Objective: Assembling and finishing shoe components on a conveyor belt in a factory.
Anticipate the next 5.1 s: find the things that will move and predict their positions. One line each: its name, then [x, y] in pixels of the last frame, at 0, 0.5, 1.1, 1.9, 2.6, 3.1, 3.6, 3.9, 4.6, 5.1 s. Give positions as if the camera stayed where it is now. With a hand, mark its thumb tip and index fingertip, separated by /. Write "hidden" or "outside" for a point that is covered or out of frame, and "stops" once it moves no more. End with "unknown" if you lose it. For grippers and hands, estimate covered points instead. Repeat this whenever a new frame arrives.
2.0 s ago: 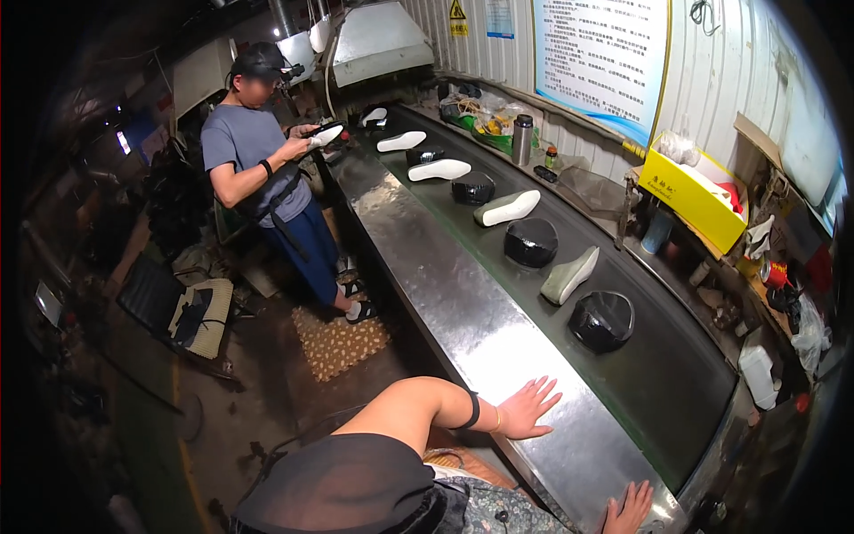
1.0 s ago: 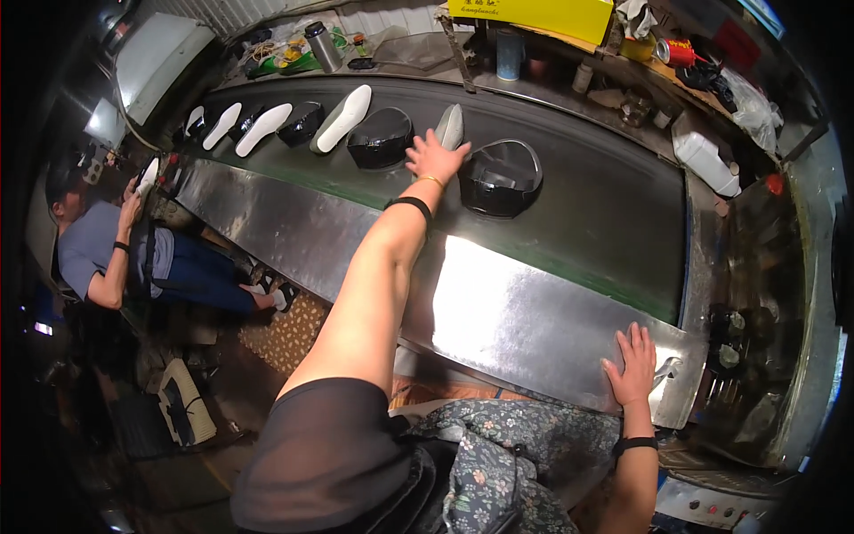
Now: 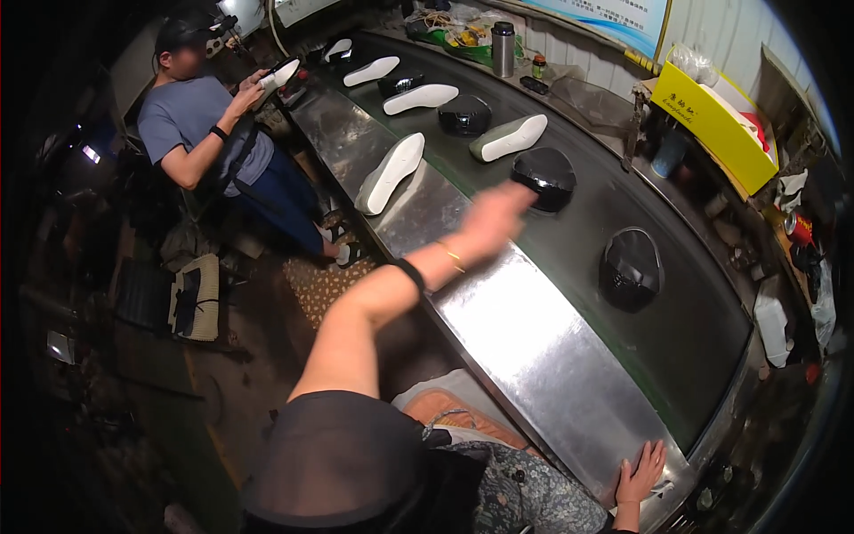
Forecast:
black glossy shoe upper: [630, 268] [602, 287] [434, 187] stops
black shoe on last with white insole: hidden hidden hidden hidden hidden hidden [314, 73] [314, 73] [536, 379] outside
left hand: [510, 231]/[524, 202] [589, 319]/[599, 304] [471, 294]/[466, 265] unknown
right hand: [626, 464]/[650, 445] [624, 463]/[648, 441] [627, 461]/[649, 439] [627, 461]/[649, 440] [626, 460]/[649, 439] [627, 458]/[650, 437] [627, 464]/[647, 446] [574, 502]/[586, 494] [588, 514]/[599, 506] outside

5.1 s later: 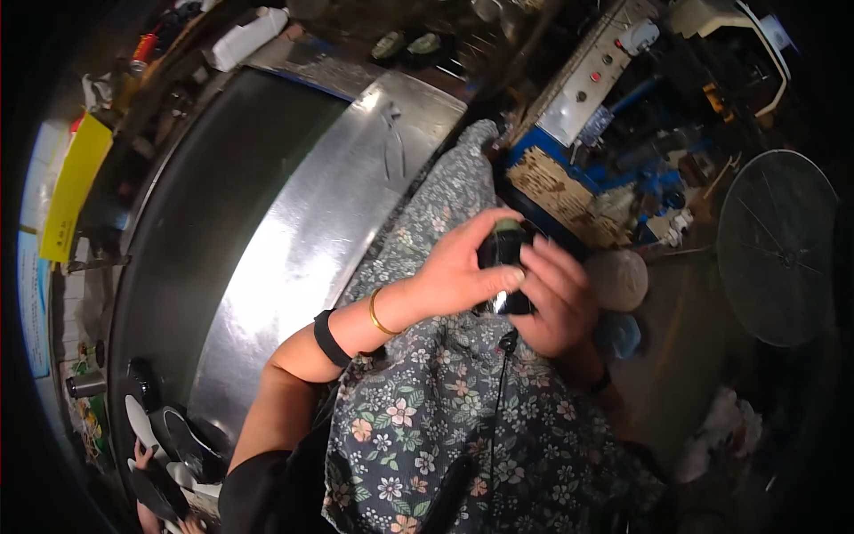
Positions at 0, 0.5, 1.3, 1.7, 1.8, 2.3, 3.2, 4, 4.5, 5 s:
black shoe on last with white insole: [507, 267] [515, 321] [466, 219] [462, 210] [454, 218] [455, 229] [442, 218] [386, 235] [393, 236] [461, 233]
left hand: [521, 285]/[518, 214] [520, 265]/[522, 247] [462, 203]/[452, 152] [457, 171]/[439, 130] [444, 176]/[433, 146] [446, 192]/[436, 176] [384, 160]/[414, 163] [357, 157]/[377, 163] [337, 187]/[350, 188] [449, 174]/[462, 182]
right hand: [507, 294]/[522, 267] [519, 325]/[524, 287] [462, 189]/[465, 153] [477, 196]/[473, 189] [478, 187]/[463, 191] [456, 213]/[465, 213] [460, 211]/[464, 186] [438, 256]/[422, 226] [430, 256]/[428, 223] [506, 221]/[504, 183]

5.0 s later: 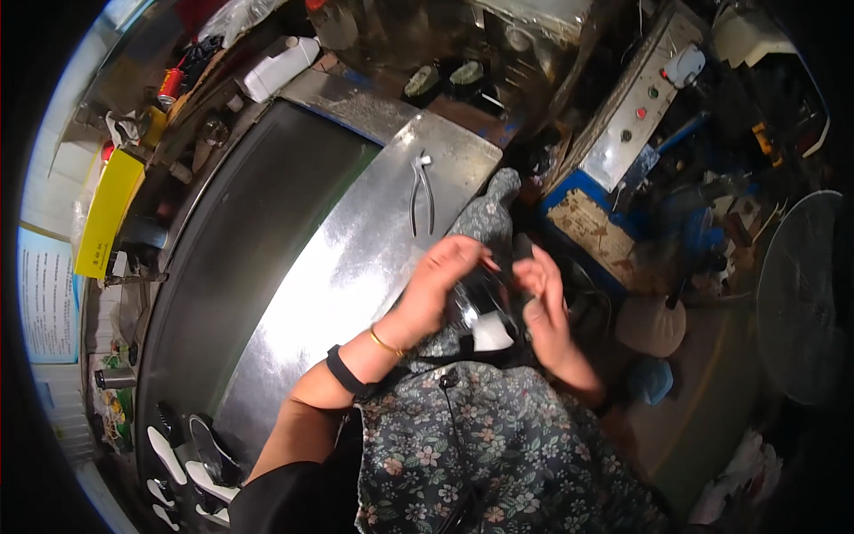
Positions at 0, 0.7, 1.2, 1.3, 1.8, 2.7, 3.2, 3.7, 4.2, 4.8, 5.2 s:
black shoe on last with white insole: [483, 307] [508, 373] [459, 258] [493, 236] [782, 204] [762, 180] [764, 155] [771, 154] [771, 153] [775, 150] [777, 149]
left hand: [471, 250]/[486, 254] [521, 353]/[528, 329] [409, 202]/[432, 205] [446, 188]/[466, 191] [471, 310]/[480, 304] [472, 303]/[479, 298] stops
right hand: [527, 306]/[533, 252] [497, 381]/[494, 343] [466, 323]/[487, 270] [512, 299]/[520, 259] [762, 225]/[779, 215] [734, 198]/[755, 184] [742, 169]/[759, 157] [749, 166]/[766, 154] [750, 165]/[766, 154] [756, 156]/[771, 147] [760, 156]/[772, 145]

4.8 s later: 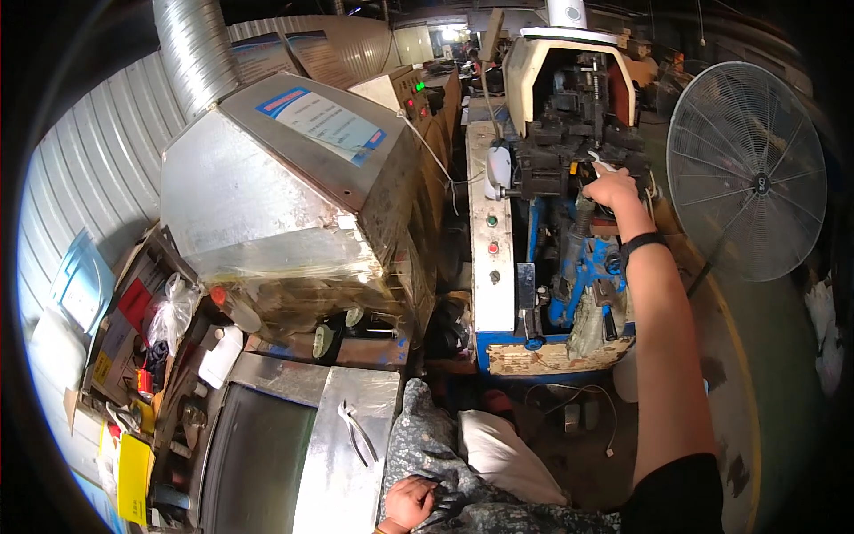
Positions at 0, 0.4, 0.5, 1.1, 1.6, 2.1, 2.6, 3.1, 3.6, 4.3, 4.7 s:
black shoe on last with white insole: [599, 167] [599, 164] [600, 164] [604, 178] [586, 232] [438, 510] [380, 324] [360, 321] stops
black shoe on last with white insole: hidden hidden hidden hidden outside outside outside outside [249, 530] [366, 520] [385, 506]
left hand: [432, 493]/[431, 486] [432, 490]/[435, 485] [432, 491]/[435, 485] [437, 491]/[438, 485] [445, 473]/[444, 459] [417, 489]/[423, 490] outside outside [273, 523]/[244, 528] [385, 445]/[411, 447] [394, 440]/[408, 435]
right hand: [590, 193]/[599, 163] [591, 190]/[598, 161] [591, 191]/[598, 161] [595, 205]/[604, 176] [581, 289]/[602, 244] [453, 519]/[427, 490] [386, 343]/[394, 322] [476, 448]/[472, 441] [453, 462]/[446, 457] [405, 485]/[392, 462] [409, 471]/[404, 446]

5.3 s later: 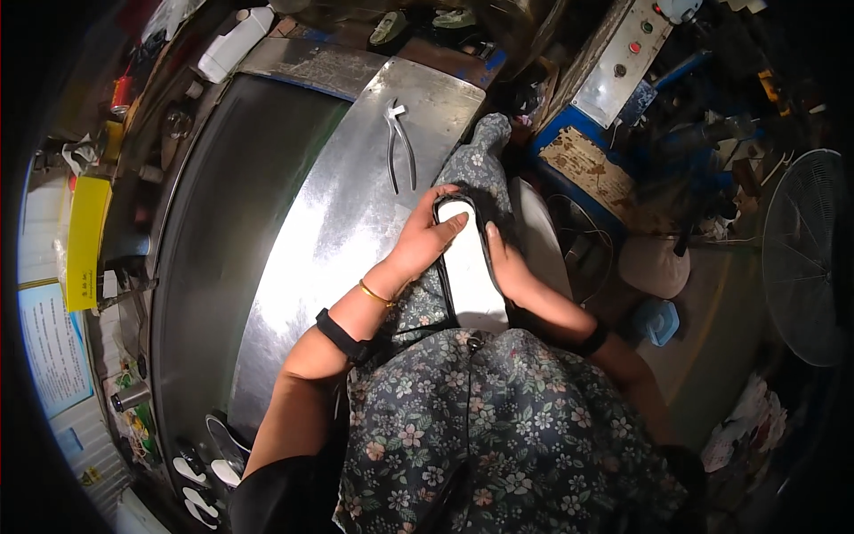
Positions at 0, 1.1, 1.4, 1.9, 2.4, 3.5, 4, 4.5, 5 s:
black shoe on last with white insole: [471, 262] [440, 253] [437, 247] [434, 261] [645, 171] hidden hidden hidden hidden
left hand: [465, 216]/[461, 192] [419, 223]/[418, 206] [426, 144]/[453, 170] [435, 185]/[436, 178] [430, 257]/[421, 216] [359, 252]/[350, 233] [325, 292]/[316, 274] [248, 341]/[239, 335] [272, 329]/[257, 315]
right hand: [489, 224]/[463, 249] [451, 233]/[475, 199] [479, 149]/[460, 170] [462, 174]/[459, 165] [613, 240]/[631, 169] [755, 146]/[777, 136] unknown

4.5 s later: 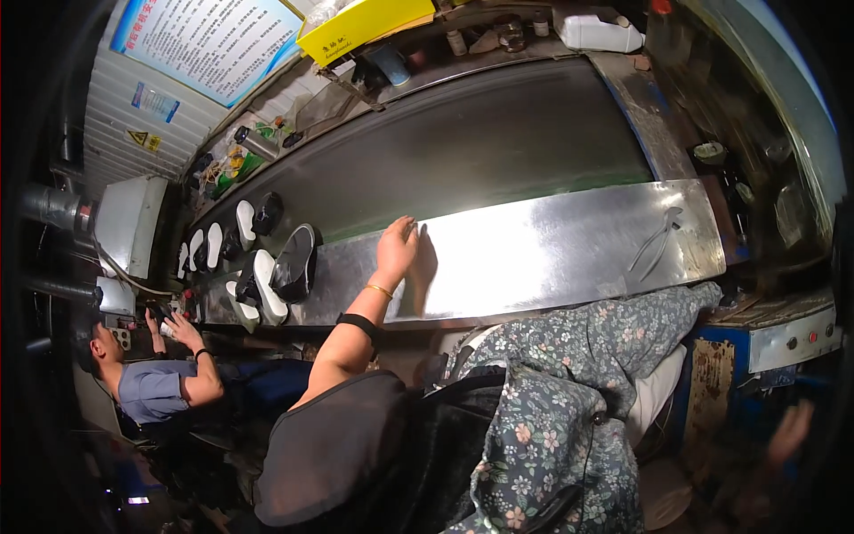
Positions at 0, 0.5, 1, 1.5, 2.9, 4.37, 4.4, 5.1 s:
black shoe on last with white insole: hidden hidden hidden hidden hidden [363, 271] [375, 268] [630, 371]
left hand: [415, 231]/[412, 220] [441, 245]/[442, 225] [545, 300]/[538, 235] [601, 370]/[623, 346] [644, 359]/[653, 349] [378, 249]/[368, 239] [392, 250]/[384, 234] [695, 308]/[689, 326]
right hand: [796, 409]/[803, 400] [678, 366]/[680, 356] [684, 380]/[735, 365] unknown

